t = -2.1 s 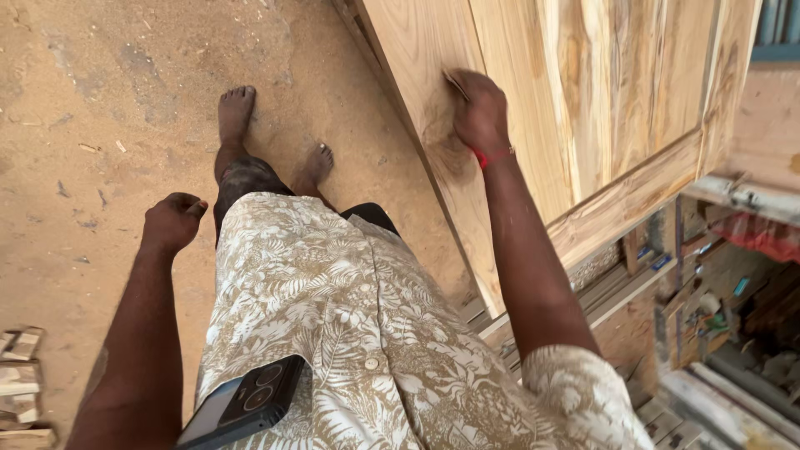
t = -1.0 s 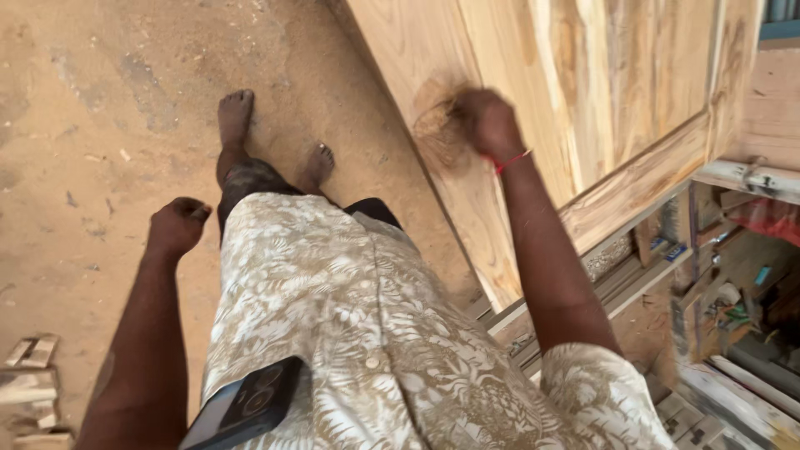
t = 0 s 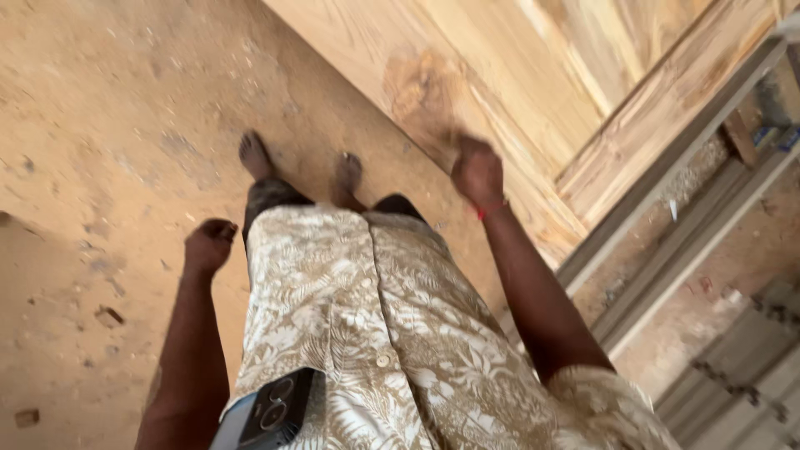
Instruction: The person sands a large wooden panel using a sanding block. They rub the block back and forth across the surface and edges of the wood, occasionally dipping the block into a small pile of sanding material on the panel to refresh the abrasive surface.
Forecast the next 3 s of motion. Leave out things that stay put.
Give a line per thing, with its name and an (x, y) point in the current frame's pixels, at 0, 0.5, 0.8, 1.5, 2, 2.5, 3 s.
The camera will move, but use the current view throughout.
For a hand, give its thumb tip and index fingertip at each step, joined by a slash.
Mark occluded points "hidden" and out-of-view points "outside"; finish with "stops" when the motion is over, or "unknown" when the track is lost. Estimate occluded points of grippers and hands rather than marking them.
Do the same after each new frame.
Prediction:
small flat metal scraper (sanding block): (458, 139) (430, 112) (403, 83) (416, 71) outside outside outside
left hand: (235, 226)/(229, 226) (168, 202)/(163, 204) (123, 168)/(116, 169) (296, 65)/(337, 14) outside outside outside
right hand: (466, 159)/(460, 143) (441, 120)/(428, 100) (406, 97)/(402, 66) (412, 89)/(423, 68) outside outside outside

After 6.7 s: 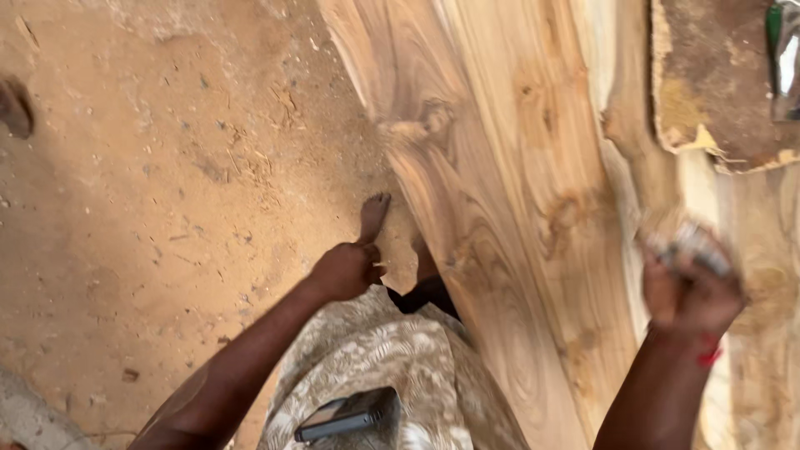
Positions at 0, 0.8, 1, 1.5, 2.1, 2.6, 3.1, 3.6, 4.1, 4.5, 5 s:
small flat metal scraper (sanding block): (685, 244) (495, 209) (385, 129) (359, 119) (384, 152) (402, 166) (408, 159) (436, 151) (435, 96) (448, 137) (399, 92)
left hand: (388, 270)/(384, 259) outside (292, 155)/(283, 145) (268, 263)/(260, 259) (271, 249)/(266, 246) (264, 248)/(260, 246) (266, 244)/(262, 242) (266, 238)/(262, 236) (263, 239)/(260, 238) (261, 240)/(256, 239) (263, 232)/(259, 228)
right hand: (698, 258)/(695, 231) (497, 217)/(498, 191) (401, 153)/(388, 131) (377, 133)/(359, 116) (395, 170)/(381, 156) (415, 187)/(405, 163) (421, 163)/(411, 154) (444, 164)/(431, 151) (449, 110)/(435, 99) (457, 147)/(449, 142) (410, 110)/(402, 96)

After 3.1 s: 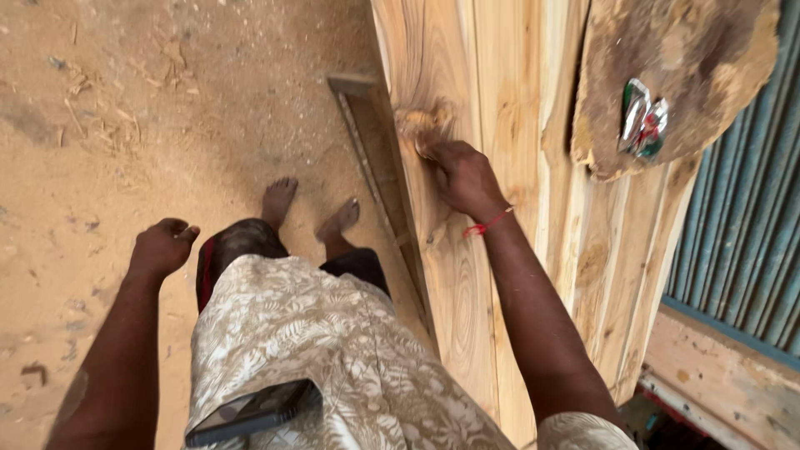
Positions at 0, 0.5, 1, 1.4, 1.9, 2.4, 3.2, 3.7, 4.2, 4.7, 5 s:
small flat metal scraper (sanding block): (428, 151) (450, 147) (462, 102) (461, 137) (431, 92) (447, 97) (477, 108) (508, 65) outside outside outside
left hand: (196, 228)/(183, 226) (200, 220)/(186, 218) (198, 221)/(185, 220) (190, 222)/(174, 221) (209, 212)/(194, 208) (162, 149)/(146, 150) (269, 106)/(251, 87) outside outside outside/(89, 5) (90, 15)/(77, 22)
right hand: (441, 156)/(431, 147) (456, 159)/(445, 147) (472, 116)/(460, 105) (469, 146)/(460, 142) (440, 109)/(431, 96) (412, 124)/(405, 102) (480, 114)/(474, 91) (508, 68)/(506, 51) outside outside outside

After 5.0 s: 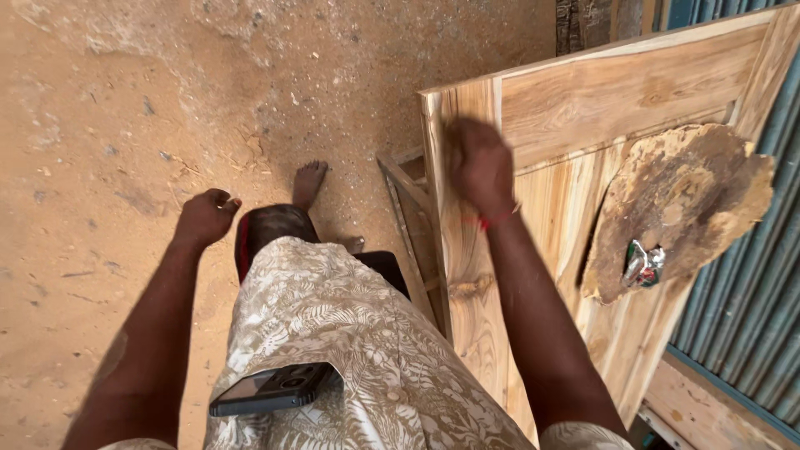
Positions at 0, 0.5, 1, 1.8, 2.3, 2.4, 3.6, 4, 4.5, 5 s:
small flat metal scraper (sanding block): (452, 126) (450, 196) (468, 198) (460, 179) (473, 186) (469, 188) (488, 171) (466, 147) (460, 140) (473, 155)
right hand: (456, 137)/(450, 119) (462, 210)/(446, 195) (481, 203)/(476, 184) (470, 195)/(460, 178) (481, 202)/(472, 186) (471, 201)/(465, 189) (495, 167)/(489, 153) (477, 165)/(467, 142) (473, 153)/(465, 136) (478, 159)/(470, 154)

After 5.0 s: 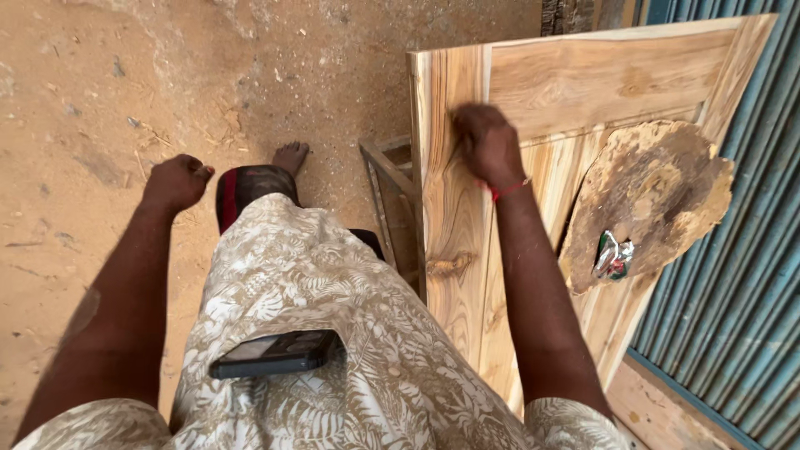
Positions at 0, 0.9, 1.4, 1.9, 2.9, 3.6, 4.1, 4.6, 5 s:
small flat metal scraper (sanding block): (456, 117) (473, 144) (474, 156) (500, 139) (483, 86) (484, 52) (487, 83) (499, 109) (512, 65)
left hand: (213, 169)/(198, 167) (239, 186)/(224, 181) (226, 196)/(207, 193) (229, 138)/(213, 135) (235, 117)/(218, 113) (224, 96)/(207, 93) (218, 62)/(199, 54) (230, 40)/(211, 35) (233, 35)/(217, 32)
right hand: (462, 122)/(454, 116) (483, 153)/(479, 144) (482, 164)/(477, 150) (508, 153)/(505, 138) (482, 111)/(479, 89) (485, 77)/(484, 55) (488, 118)/(486, 92) (496, 131)/(498, 104) (514, 94)/(511, 67)

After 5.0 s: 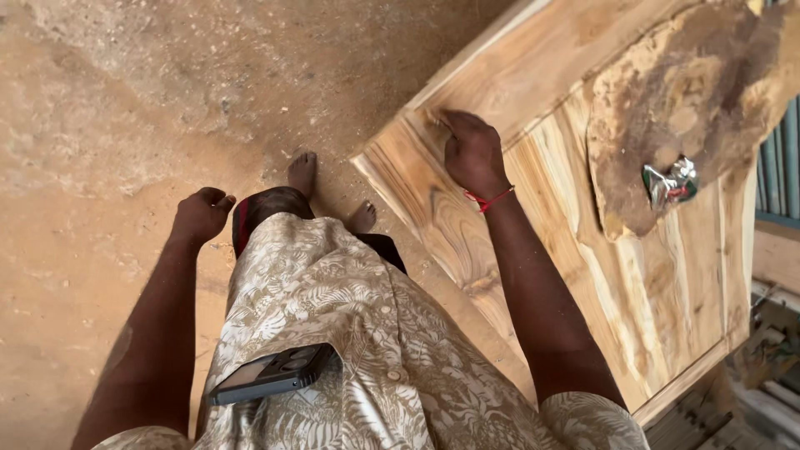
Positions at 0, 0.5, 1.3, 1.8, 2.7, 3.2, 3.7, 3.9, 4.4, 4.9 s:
small flat metal scraper (sanding block): (441, 117) (411, 93) (371, 176) (408, 169) (457, 254) (473, 248) (482, 228) (476, 196) (448, 164) (418, 133)
left hand: (231, 199)/(221, 198) (215, 213)/(205, 214) (226, 181)/(216, 179) (267, 167)/(254, 161) (347, 121)/(334, 124) (338, 123)/(335, 126) (341, 146)/(338, 144) (352, 146)/(347, 146) (361, 151)/(354, 150) (366, 153)/(360, 153)
right hand: (457, 141)/(442, 119) (440, 103)/(412, 92) (376, 209)/(361, 187) (408, 203)/(405, 193) (457, 271)/(457, 247) (470, 260)/(474, 237) (476, 236)/(480, 218) (479, 208)/(480, 184) (442, 193)/(449, 161) (414, 167)/(414, 139)

